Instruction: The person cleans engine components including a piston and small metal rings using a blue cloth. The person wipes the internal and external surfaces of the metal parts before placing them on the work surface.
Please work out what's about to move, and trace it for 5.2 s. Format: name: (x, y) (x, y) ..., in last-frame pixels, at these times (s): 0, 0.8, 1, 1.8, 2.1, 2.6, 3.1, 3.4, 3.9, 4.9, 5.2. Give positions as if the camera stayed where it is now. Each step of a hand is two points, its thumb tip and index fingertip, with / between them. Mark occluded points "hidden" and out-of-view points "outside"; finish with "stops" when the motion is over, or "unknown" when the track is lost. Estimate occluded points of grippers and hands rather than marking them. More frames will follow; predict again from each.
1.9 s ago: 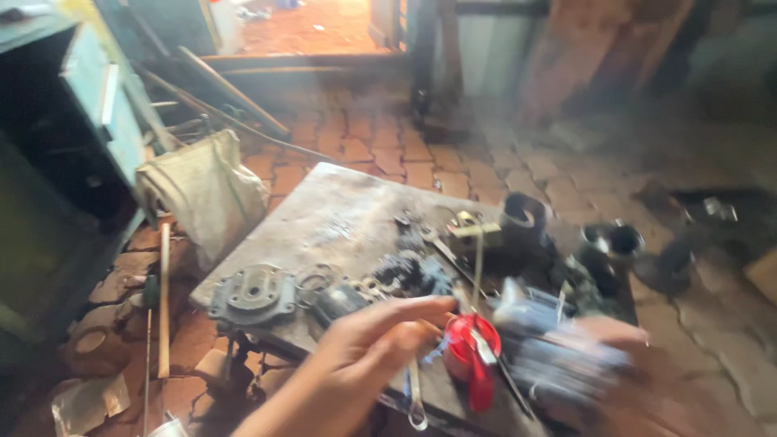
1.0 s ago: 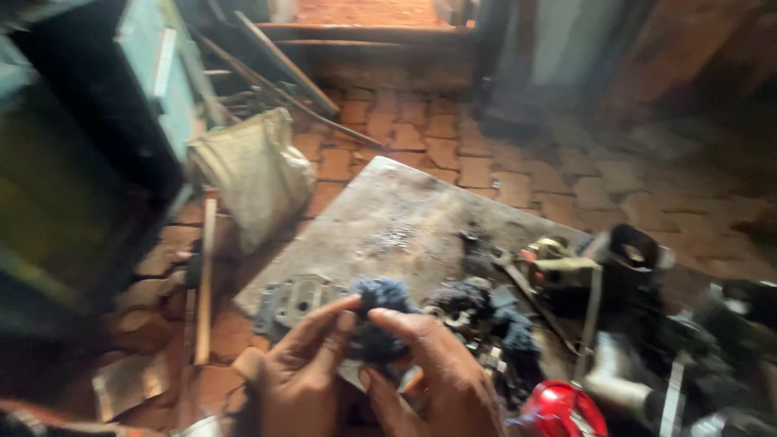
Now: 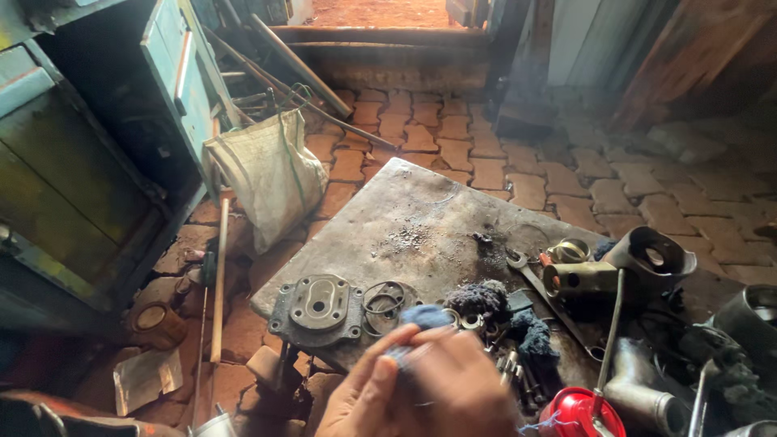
blue cloth: (419, 330) (413, 364) (374, 364) (368, 369) (366, 371) (419, 369) (504, 338) (481, 337) (480, 372) (568, 328) (553, 335)
left hand: (370, 357)/(396, 332) (389, 366)/(384, 331) (393, 360)/(394, 339) (400, 357)/(405, 334) (370, 339)/(380, 327) (401, 365)/(400, 349) (381, 363)/(381, 336) (415, 384)/(390, 333) (420, 386)/(400, 343) (461, 404)/(412, 332) (446, 384)/(411, 326)
right hand: (397, 378)/(408, 358) (410, 383)/(412, 343) (397, 395)/(405, 350) (407, 401)/(408, 368) outside/(405, 389) (424, 402)/(420, 360) (504, 302)/(516, 335) (467, 318)/(480, 311) (471, 332)/(468, 332) (586, 303)/(570, 287) (569, 310)/(552, 294)

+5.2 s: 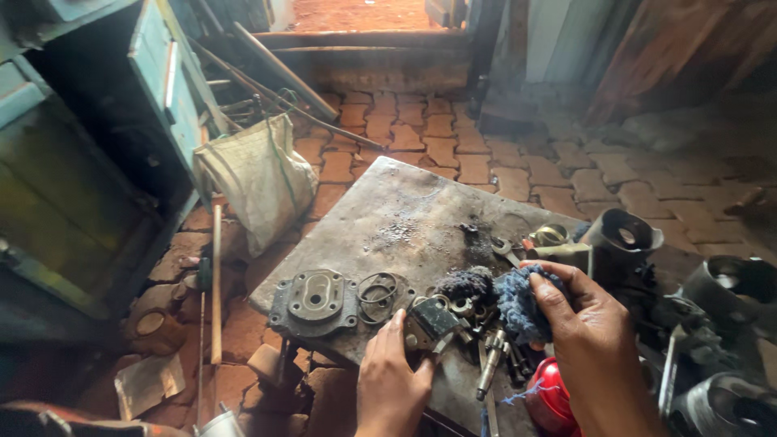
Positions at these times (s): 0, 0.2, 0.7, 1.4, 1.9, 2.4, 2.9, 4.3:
blue cloth: (524, 303) (516, 307) (507, 304) (559, 307) (563, 293) (551, 302) (472, 306) (499, 283)
dark metal pump housing: (431, 325) (424, 325) (350, 231) (359, 236) (355, 241) stops
left hand: (433, 360)/(398, 309) (424, 356)/(398, 310) (348, 247)/(326, 214) (357, 250)/(341, 216) (435, 310)/(426, 282) (442, 337)/(439, 319) (447, 346)/(446, 319) (448, 346)/(429, 297)
right hand: (537, 279)/(523, 267) (525, 286)/(515, 272) (511, 288)/(502, 276) (574, 281)/(566, 273) (580, 271)/(565, 263) (554, 277)/(543, 272) (493, 304)/(469, 276) (513, 269)/(484, 264)

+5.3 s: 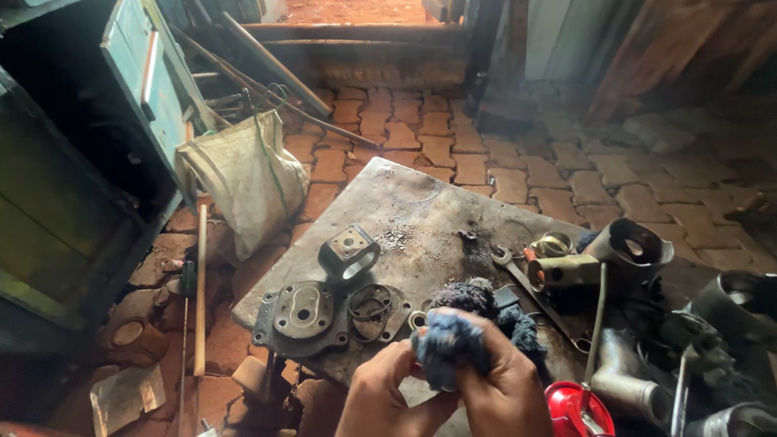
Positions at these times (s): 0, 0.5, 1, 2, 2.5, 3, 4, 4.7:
blue cloth: (450, 347) (491, 332) (500, 322) (474, 350) (440, 368) (445, 358) (470, 373) (549, 319)
small metal bushing ring: (421, 368) (469, 401) (458, 396) (448, 384) hidden hidden (443, 386) (395, 381)
left hand: (454, 399)/(446, 356) (481, 431)/(471, 373) (459, 422)/(465, 358) (455, 402)/(444, 347) (441, 382)/(414, 330) (441, 384)/(412, 320) (428, 392)/(432, 355) (386, 378)/(393, 367)
right hand: (454, 353)/(442, 320) (496, 340)/(490, 311) (496, 323)/(506, 306) (447, 373)/(460, 359) (434, 389)/(441, 365) (441, 380)/(451, 354) (468, 360)/(458, 350) (549, 312)/(552, 303)

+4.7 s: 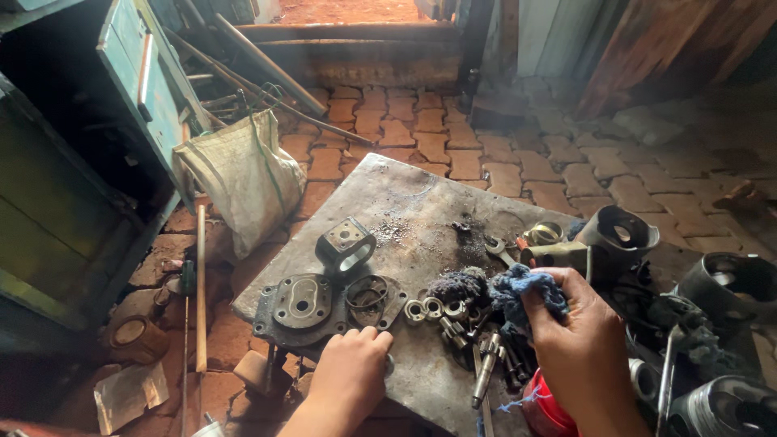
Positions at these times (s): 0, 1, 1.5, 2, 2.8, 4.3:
blue cloth: (526, 295) (496, 296) (430, 365) (406, 359) (456, 339) (411, 323)
small metal bushing ring: (385, 363) (437, 345) (430, 328) (400, 332) (400, 332) hidden
small metal bushing ring: (455, 311) (455, 311) (455, 311) (455, 311) (451, 314) (407, 357)
left hand: (376, 361)/(383, 350) (400, 354)/(381, 331) (398, 356)/(378, 328) (382, 334)/(358, 302) (382, 346)/(358, 309) (443, 373)/(436, 343)
right hand: (525, 289)/(529, 280) (491, 301)/(495, 286) (431, 376)/(424, 337) (406, 365)/(408, 342) (453, 321)/(456, 311) (433, 334)/(422, 311)

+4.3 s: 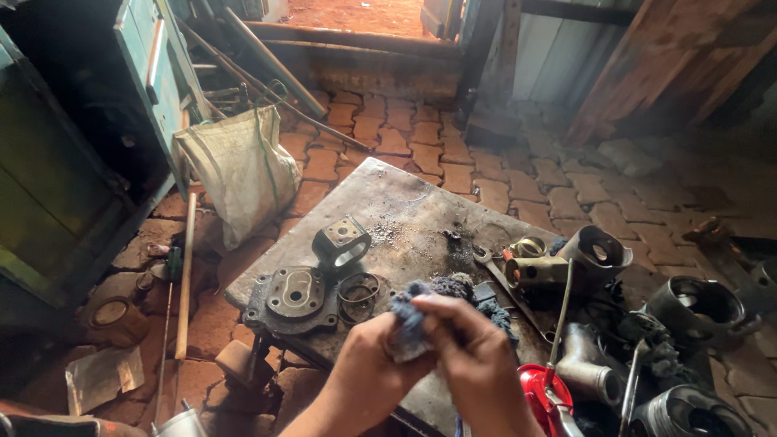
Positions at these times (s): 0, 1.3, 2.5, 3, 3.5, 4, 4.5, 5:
blue cloth: (410, 316) (470, 295) (459, 325) (444, 327) (470, 306) (468, 305) (465, 308) (464, 299)
small metal bushing ring: (407, 345) (425, 330) (418, 343) (414, 336) (427, 331) (425, 344) (424, 338) (438, 343)
left hand: (440, 363)/(434, 335) (403, 310)/(444, 318) (427, 369)/(425, 330) (435, 362)/(429, 332) (436, 354)/(431, 325) (434, 363)/(419, 332) (435, 363)/(413, 327) (441, 370)/(426, 331)
right hand: (430, 327)/(421, 306) (476, 307)/(479, 277) (468, 337)/(462, 304) (451, 324)/(445, 298) (465, 308)/(453, 293) (460, 313)/(450, 296) (453, 325)/(435, 299) (467, 317)/(462, 291)

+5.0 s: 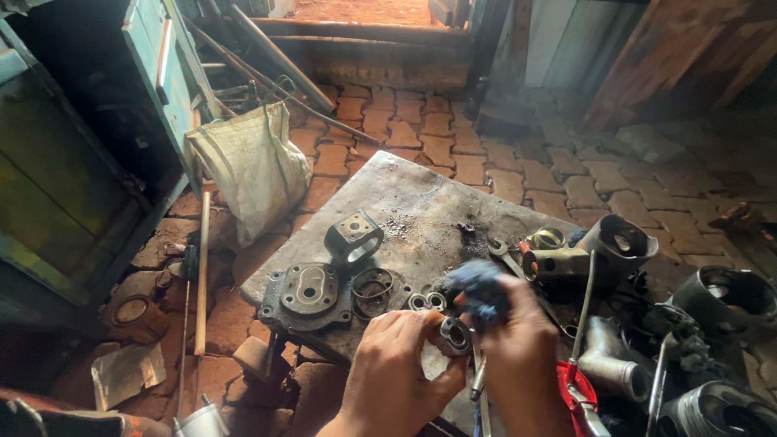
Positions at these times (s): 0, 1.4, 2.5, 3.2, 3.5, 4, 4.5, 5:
blue cloth: (478, 291) (433, 324) (447, 323) (430, 337) (442, 360) (490, 306) (447, 330) (446, 352)
small metal bushing ring: (452, 336) hidden (416, 321) (431, 339) (437, 347) (447, 360) (432, 357) (419, 349)
left hand: (456, 363)/(439, 323) (441, 361)/(417, 316) (433, 334)/(424, 313) (457, 370)/(458, 330) (453, 376)/(453, 330) (466, 377)/(450, 326) (445, 381)/(437, 338) (437, 369)/(419, 289)
right hand: (482, 310)/(476, 283) (442, 332)/(433, 314) (450, 326)/(459, 303) (450, 339)/(443, 316) (457, 357)/(447, 329) (498, 305)/(498, 300) (448, 322)/(438, 310) (448, 350)/(428, 333)

